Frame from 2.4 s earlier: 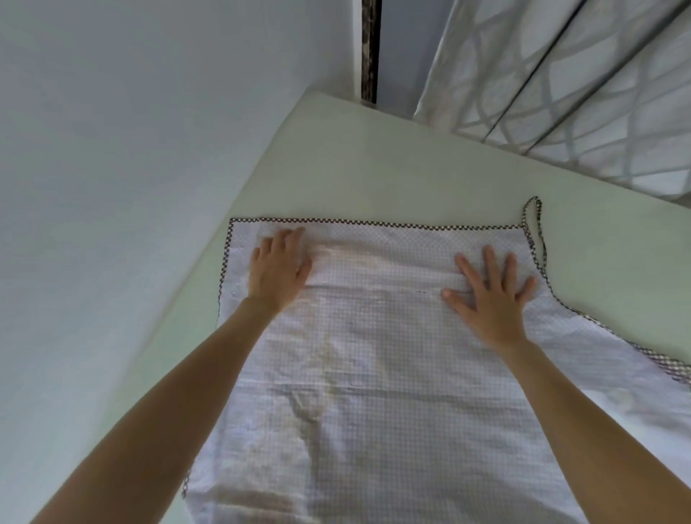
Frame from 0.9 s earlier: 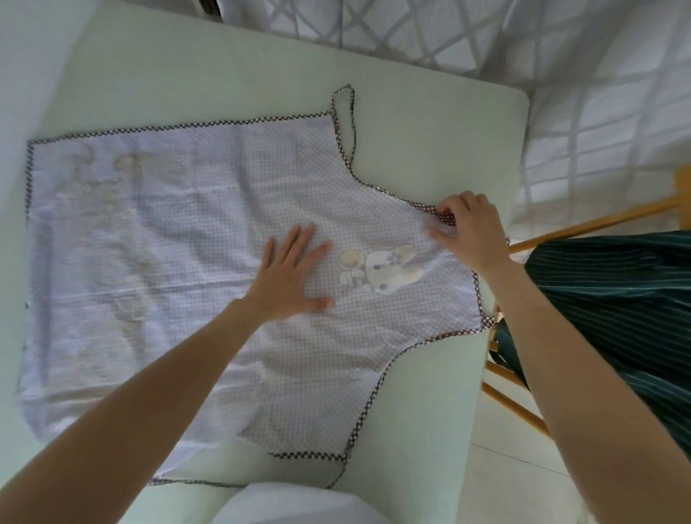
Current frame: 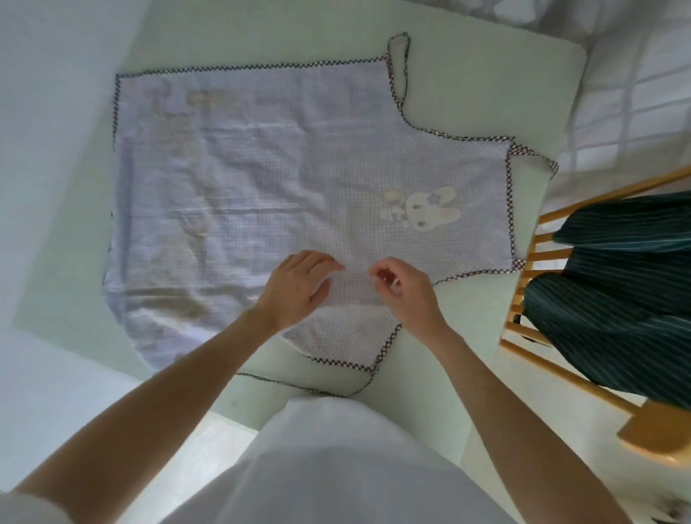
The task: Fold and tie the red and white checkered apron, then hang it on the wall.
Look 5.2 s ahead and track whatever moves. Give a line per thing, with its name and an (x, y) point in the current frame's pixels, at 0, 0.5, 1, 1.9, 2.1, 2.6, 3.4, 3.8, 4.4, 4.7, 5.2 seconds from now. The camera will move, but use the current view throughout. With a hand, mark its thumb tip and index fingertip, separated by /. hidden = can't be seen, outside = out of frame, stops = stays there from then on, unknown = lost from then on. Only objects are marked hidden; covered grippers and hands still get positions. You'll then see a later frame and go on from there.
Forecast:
red and white checkered apron: (292, 211) (267, 224) (249, 237) (254, 314) (267, 355) (277, 324) (299, 254) (290, 251) (272, 256) (270, 271) (244, 282)
left hand: (327, 279)/(337, 266) (274, 372)/(274, 337) (194, 367)/(213, 347) (101, 429)/(116, 427) (125, 438)/(137, 425) (68, 333)/(77, 325) (149, 213)/(151, 216) (152, 210)/(145, 204) (139, 352)/(111, 360) (126, 372)/(124, 371) (111, 385)/(110, 377)
right hand: (376, 279)/(370, 275) (329, 358)/(333, 358) (375, 349)/(368, 342) (410, 394)/(411, 379) (420, 431)/(422, 402) (404, 241)/(413, 232) (373, 144)/(385, 149) (369, 143)/(375, 133) (248, 316)/(244, 287) (253, 331)/(251, 290) (257, 333)/(252, 289)

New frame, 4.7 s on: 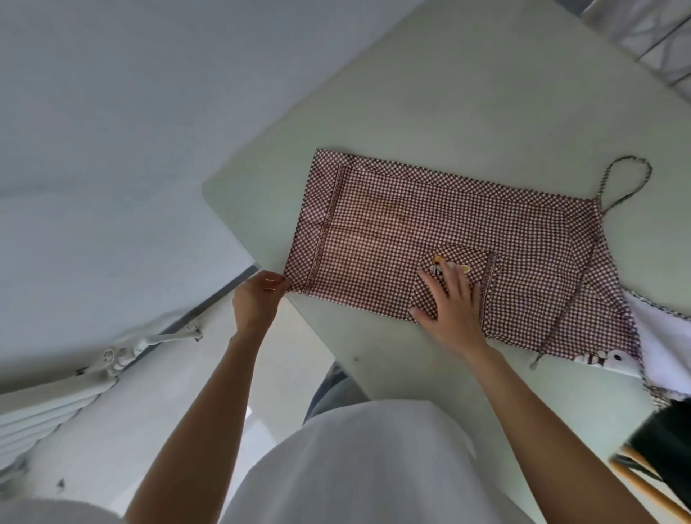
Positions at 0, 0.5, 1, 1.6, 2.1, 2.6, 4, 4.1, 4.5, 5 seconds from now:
red and white checkered apron: (470, 265) (459, 265) (468, 253) (493, 267) (548, 282) (566, 277) (529, 280) (529, 280) (504, 268) (492, 273)
left hand: (289, 283)/(283, 280) (276, 287)/(281, 281) (414, 272)/(422, 256) (562, 334)/(542, 316) (634, 298)/(627, 296) (679, 327)/(663, 304) (599, 358)/(592, 322) (546, 354)/(540, 319) (383, 337)/(390, 313) (350, 304)/(353, 296)
right hand: (410, 306)/(422, 270) (410, 310)/(422, 269) (477, 314)/(479, 298) (630, 374)/(656, 380) outside outside (681, 375)/(678, 358) (606, 376)/(602, 361) (488, 342)/(489, 328) (491, 348)/(493, 334)

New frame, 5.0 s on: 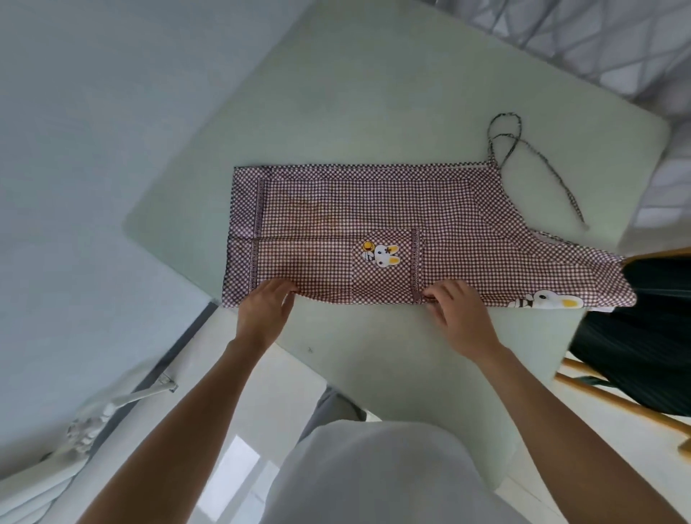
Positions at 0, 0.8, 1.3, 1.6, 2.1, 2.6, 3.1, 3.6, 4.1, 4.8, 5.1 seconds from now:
red and white checkered apron: (410, 236) (395, 250) (400, 228) (396, 226) (391, 222) (397, 221) (406, 222) (412, 225) (422, 220) (416, 226) (423, 226)
left hand: (291, 298)/(293, 290) (256, 289)/(259, 280) (262, 200)/(262, 197) (266, 192)/(262, 191) (368, 221)/(370, 207) (450, 248)/(444, 221) (450, 249)/(456, 215) (462, 255)/(460, 217) (352, 235)/(352, 226) (243, 242)/(229, 248) (238, 236)/(220, 243)
right hand: (428, 304)/(427, 291) (457, 295)/(455, 281) (463, 197)/(467, 199) (462, 193)/(469, 196) (481, 232)/(499, 220) (561, 275)/(564, 277) (592, 217)/(609, 205) (613, 213)/(619, 201) (425, 237)/(421, 233) (370, 243)/(378, 217) (370, 243)/(378, 216)

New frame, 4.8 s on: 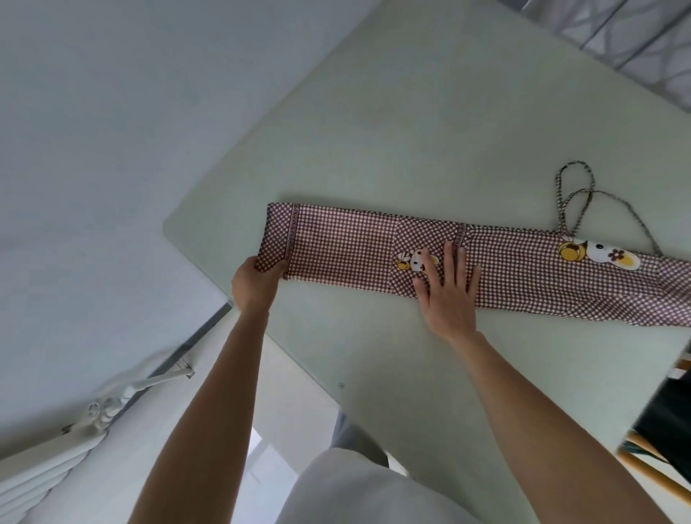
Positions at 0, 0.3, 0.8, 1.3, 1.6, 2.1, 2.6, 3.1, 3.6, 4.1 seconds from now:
red and white checkered apron: (475, 267) (482, 268) (481, 267) (550, 265) (563, 278) (558, 275) (572, 272) (583, 287) (579, 287) (499, 282)
left hand: (283, 259)/(267, 263) (278, 253)/(258, 256) (308, 234)/(308, 231) (584, 285)/(579, 278) (564, 301)/(555, 271) (454, 294)/(430, 270) (465, 300)/(485, 272) (470, 307)/(498, 295) (480, 274)/(476, 247) (396, 271)/(394, 257)
right hand: (419, 278)/(430, 248) (419, 277)/(430, 247) (416, 273)/(431, 247) (621, 322)/(622, 306) (598, 292)/(596, 282) (556, 279)/(574, 278) (647, 279)/(652, 280) outside outside (609, 290)/(617, 280)

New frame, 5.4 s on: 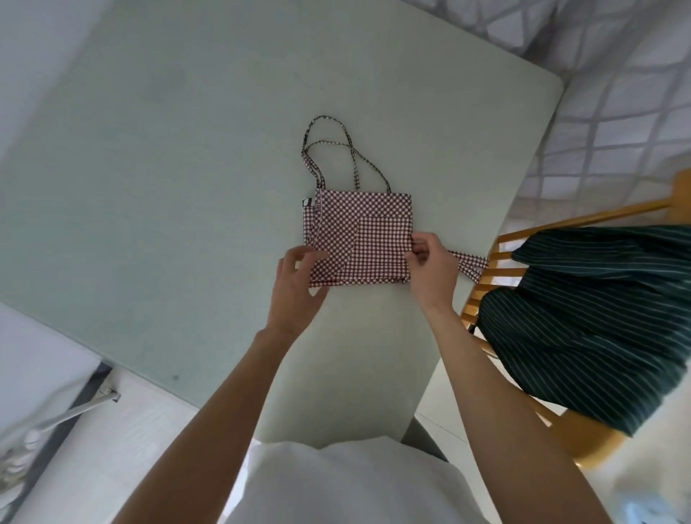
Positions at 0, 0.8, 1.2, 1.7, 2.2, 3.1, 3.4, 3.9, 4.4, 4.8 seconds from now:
red and white checkered apron: (360, 238) (391, 255) (389, 260) (391, 275) (373, 274) (331, 288) (334, 285) (330, 292) (336, 302) (335, 296)
left hand: (327, 285)/(323, 255) (337, 290)/(364, 257) (344, 289)/(343, 285) (347, 269)/(337, 272) (331, 247)/(323, 244) (316, 297)/(308, 276) (317, 300)/(308, 272) (313, 308)/(315, 273) (319, 316)/(316, 299) (318, 300)/(315, 288)
right hand: (409, 253)/(411, 236) (394, 302)/(402, 289) (403, 320)/(404, 311) (436, 263)/(435, 267) (411, 276)/(414, 262) (347, 282)/(347, 268) (351, 287)/(343, 266) (336, 313)/(340, 259) (356, 311)/(349, 287) (345, 302)/(350, 286)

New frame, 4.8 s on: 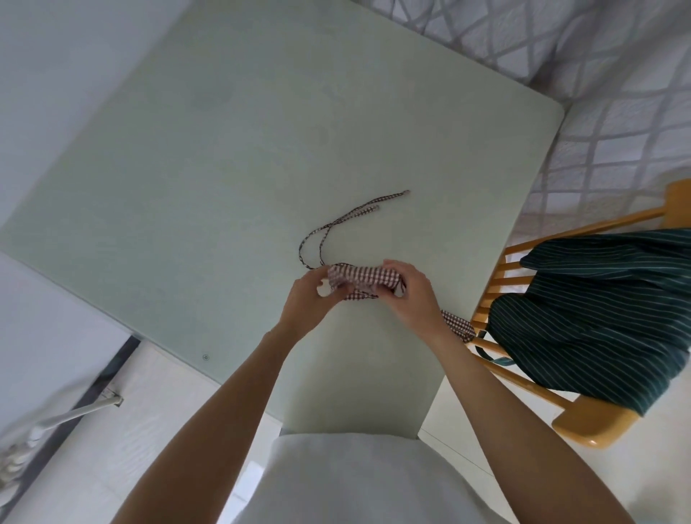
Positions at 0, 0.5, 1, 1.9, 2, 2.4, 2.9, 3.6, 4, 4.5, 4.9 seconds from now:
red and white checkered apron: (363, 281) (397, 245) (302, 326) (363, 216) (340, 264) (347, 251) (299, 243) (351, 245) (352, 240) (353, 248) (347, 245)
left hand: (347, 285)/(344, 275) (334, 286)/(340, 292) (297, 254)/(302, 259) (295, 273)/(299, 297) (285, 270)/(280, 290) (306, 243)/(308, 257) (269, 248)/(257, 242) (335, 237)/(326, 251) (325, 243)/(329, 238) (294, 247)/(301, 249) (305, 211)/(315, 205)
right hand: (372, 287)/(377, 272) (404, 255)/(408, 247) (323, 318)/(316, 298) (370, 225)/(383, 204) (351, 265)/(352, 243) (362, 250)/(370, 237) (307, 251)/(309, 235) (359, 255)/(374, 248) (335, 246)/(333, 238) (330, 230)/(331, 234) (324, 248)/(327, 251)

